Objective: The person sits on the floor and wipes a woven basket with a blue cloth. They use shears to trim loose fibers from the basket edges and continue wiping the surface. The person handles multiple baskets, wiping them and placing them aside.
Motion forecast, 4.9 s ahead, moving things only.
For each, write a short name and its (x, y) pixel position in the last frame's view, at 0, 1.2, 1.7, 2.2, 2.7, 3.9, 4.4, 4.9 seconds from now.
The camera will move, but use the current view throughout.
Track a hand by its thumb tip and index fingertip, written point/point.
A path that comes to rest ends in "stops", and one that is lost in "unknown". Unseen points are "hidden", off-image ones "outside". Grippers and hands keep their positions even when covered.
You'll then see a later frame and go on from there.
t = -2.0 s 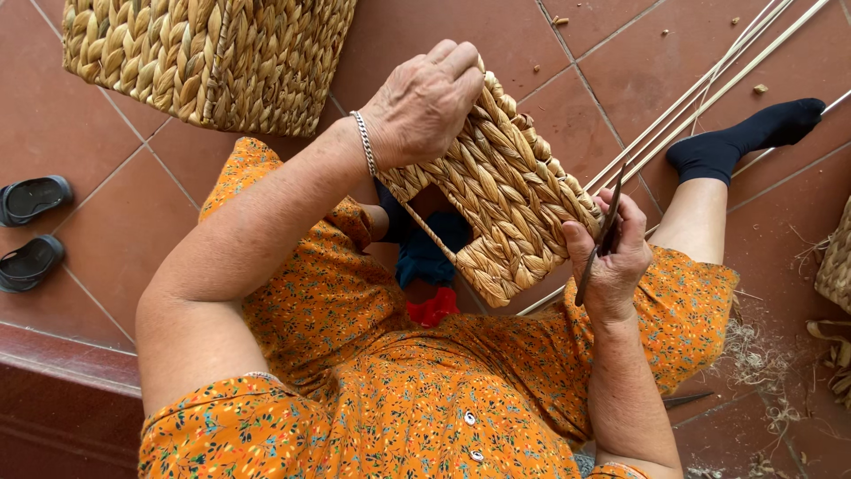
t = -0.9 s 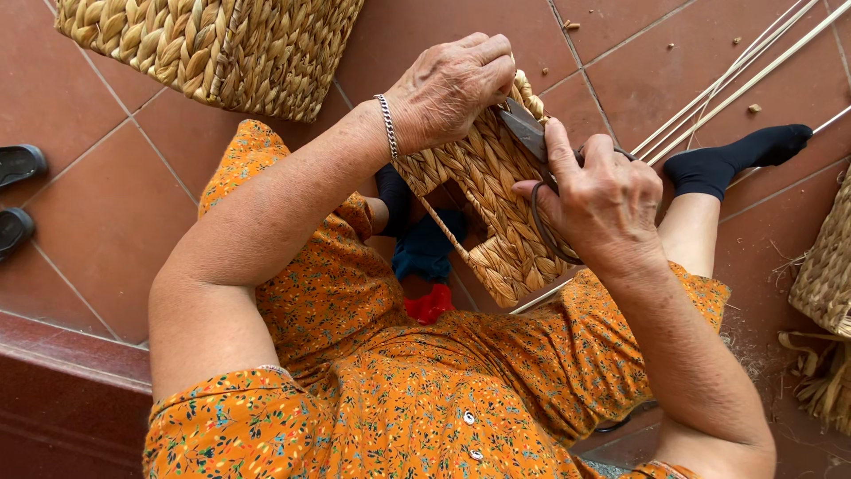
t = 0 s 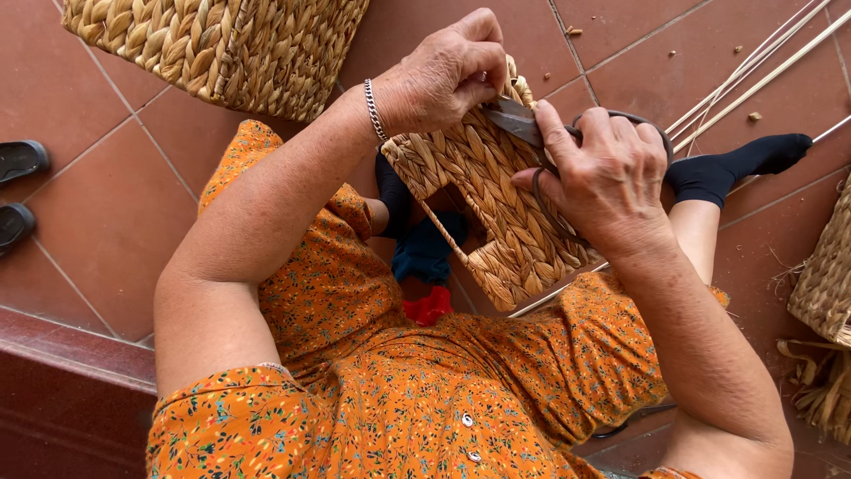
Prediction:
small woven basket with handle cutouts: (487, 193) (502, 173) (496, 170) (494, 160) (494, 160) (494, 160) (500, 127) (509, 200)
metal shears: (552, 149) (653, 203) (632, 196) (600, 202) (610, 194) hidden hidden hidden
blue cloth: (425, 247) (425, 247) (425, 247) (425, 247) (446, 246) (485, 230) (526, 216) (475, 90)
left hand: (499, 91)/(492, 89) (486, 98)/(472, 55) (472, 95)/(463, 52) (450, 284)/(454, 285) (445, 247)/(439, 226) (446, 238)/(473, 172) (429, 113)/(426, 92) (420, 123)/(425, 109)
right hand: (516, 178)/(542, 106) (638, 187)/(658, 168) (618, 194)/(641, 162) (596, 212)/(613, 190) (601, 198)/(611, 192) (534, 281)/(535, 173) (495, 270)/(511, 215) (449, 136)/(450, 94)

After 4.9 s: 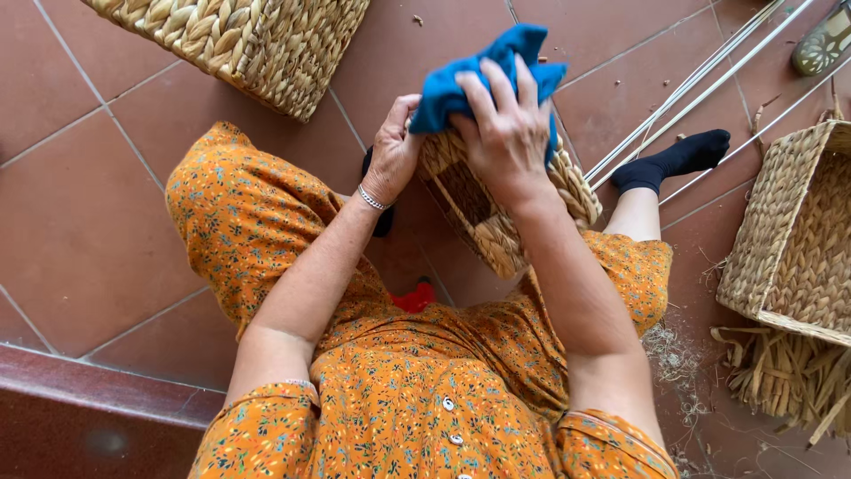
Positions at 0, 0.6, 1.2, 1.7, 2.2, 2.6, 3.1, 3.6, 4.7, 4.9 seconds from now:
small woven basket with handle cutouts: (499, 193) (505, 163) (499, 154) (488, 152) (476, 177) (534, 125) (502, 98) (487, 127) (500, 145) (501, 133)
blue cloth: (485, 87) (490, 156) (539, 242) (540, 172) (553, 180) (661, 237) (492, 202) (552, 39) (498, 113) (456, 225)
left hand: (430, 114)/(433, 102) (412, 102)/(440, 99) (413, 113)/(430, 100) (407, 102)/(398, 107) (392, 115)/(446, 120) (486, 144)/(509, 138) (428, 166)/(442, 169) (431, 169)/(442, 187) (426, 170)/(448, 185) (426, 169)/(464, 182)
right hand: (459, 126)/(467, 87) (467, 192)/(470, 162) (530, 265)/(521, 240) (542, 197)/(566, 159) (550, 194)/(577, 168) (671, 249)/(667, 242) (479, 237)/(476, 199) (527, 51)/(553, 11) (482, 156)/(482, 106) (448, 260)/(438, 219)

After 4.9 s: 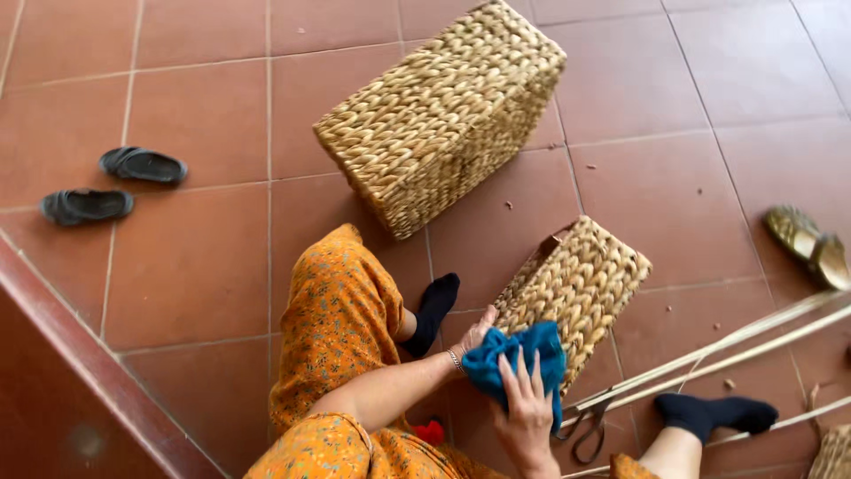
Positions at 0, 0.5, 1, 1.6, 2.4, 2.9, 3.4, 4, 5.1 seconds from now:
small woven basket with handle cutouts: (572, 299) (545, 321) (554, 322) (551, 320) (590, 293) (572, 303) (591, 296) (575, 305) (559, 292)
blue cloth: (516, 359) (643, 242) (567, 296) (584, 275) (552, 374) (649, 258) (549, 378) (642, 279) (547, 349)
left hand: (499, 303)/(527, 327) (494, 308)/(513, 322) (500, 309)/(518, 321) (498, 317)/(512, 324) (509, 298)/(523, 318) (507, 299)/(517, 317) (509, 300)/(520, 316) (512, 302)/(497, 323) (463, 281)/(480, 295)
right hand: (497, 387)/(504, 348) (613, 248)/(630, 225) (547, 315)/(551, 300) (580, 288)/(586, 278) (541, 405)/(538, 380) (637, 256)/(643, 239) (537, 403)/(528, 379) (625, 296)/(632, 277) (529, 370)/(545, 350)

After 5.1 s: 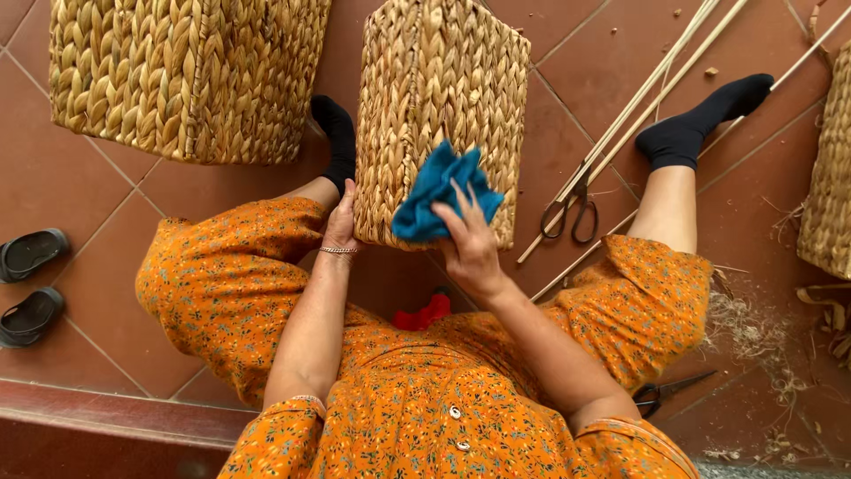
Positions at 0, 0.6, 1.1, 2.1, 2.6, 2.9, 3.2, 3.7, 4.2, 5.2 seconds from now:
small woven basket with handle cutouts: (439, 120) (441, 134) (492, 142) (443, 212) (457, 189) (439, 195) (447, 201) (438, 199) (458, 206) (428, 210)
blue cloth: (445, 194) (520, 123) (544, 182) (504, 163) (379, 239) (517, 185) (486, 201) (530, 145) (341, 187) (409, 255)
left hand: (351, 177)/(384, 176) (353, 176)/(379, 179) (419, 181)/(436, 183) (322, 173)/(351, 159) (323, 169)/(347, 174) (319, 168)/(340, 167) (331, 175)/(354, 165) (329, 173)/(350, 166) (341, 184)/(359, 170) (322, 181)/(325, 169)
right hand: (445, 226)/(439, 199) (520, 121)/(539, 94) (530, 200)/(536, 187) (505, 191)/(513, 164) (409, 266)/(394, 250) (521, 210)/(519, 187) (487, 233)/(492, 207) (530, 172)/(534, 146) (372, 205)/(350, 186) (434, 281)/(415, 261)

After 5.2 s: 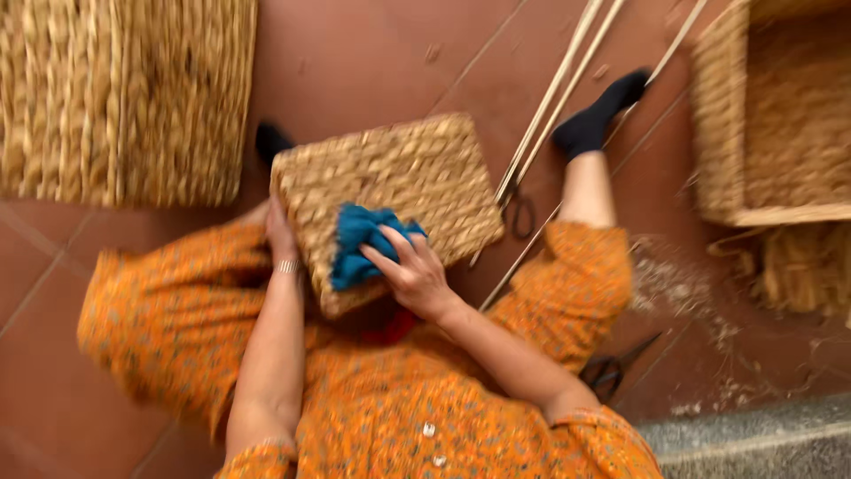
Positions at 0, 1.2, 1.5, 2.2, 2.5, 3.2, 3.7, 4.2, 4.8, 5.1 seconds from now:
small woven basket with handle cutouts: (383, 206) (341, 221) (344, 198) (396, 161) (400, 162) (418, 118) (434, 133) (461, 128) (457, 126) (446, 138)
blue cloth: (366, 242) (441, 204) (455, 186) (470, 201) (460, 185) (471, 180) (473, 142) (492, 155) (475, 192) (472, 216)
left hand: (279, 197)/(282, 187) (259, 218)/(249, 222) (285, 209)/(281, 212) (318, 165)/(335, 173) (334, 168)/(353, 170) (333, 135)/(372, 142) (352, 131)/(388, 125) (375, 139)/(412, 139) (337, 122)/(391, 144) (361, 146)/(397, 166)
right hand: (394, 265)/(372, 246) (439, 222)/(452, 199) (452, 194)/(465, 179) (456, 238)/(465, 207) (453, 203)/(443, 178) (446, 213)/(445, 187) (455, 165)/(458, 148) (480, 167)/(480, 137) (457, 224)/(453, 192) (465, 250)/(454, 220)

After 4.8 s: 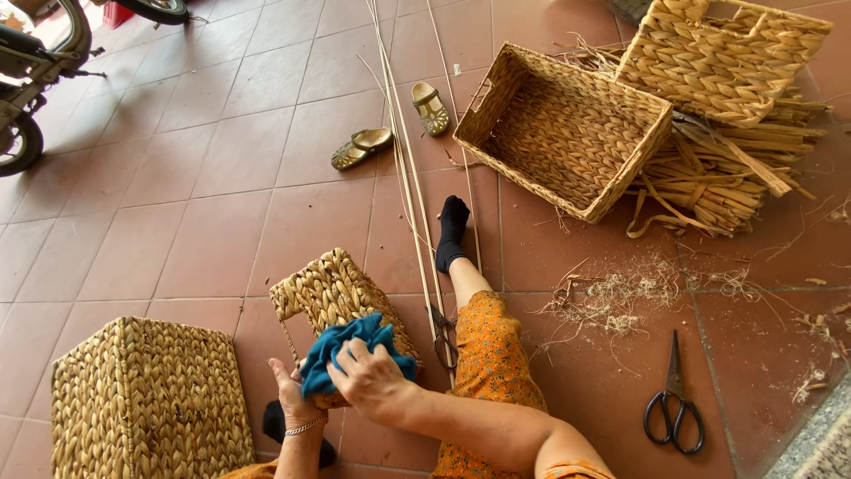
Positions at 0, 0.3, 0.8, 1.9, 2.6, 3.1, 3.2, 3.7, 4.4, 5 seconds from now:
small woven basket with handle cutouts: (339, 317) (325, 329) (328, 351) (321, 352) (341, 338) (342, 294) (348, 289) (413, 238) (600, 102) (687, 33)
blue cloth: (348, 351) (342, 369) (344, 325) (342, 335) (339, 311) (398, 256) (407, 248) (492, 213) (691, 157) outside
left hand: (275, 358)/(321, 351) (292, 364)/(325, 363) (314, 378)/(343, 367) (307, 364)/(332, 358) (303, 334)/(320, 347) (297, 267)/(315, 291) (302, 266)/(321, 288) (342, 235)/(364, 273) (513, 70)/(536, 131) (511, 114)/(530, 128)
right hand: (346, 380)/(331, 360) (351, 395)/(329, 378) (351, 342)/(336, 320) (360, 350)/(340, 331) (350, 335)/(343, 314) (398, 261)/(408, 245) (408, 260)/(420, 250) (487, 219)/(498, 214) (690, 154)/(693, 137) outside

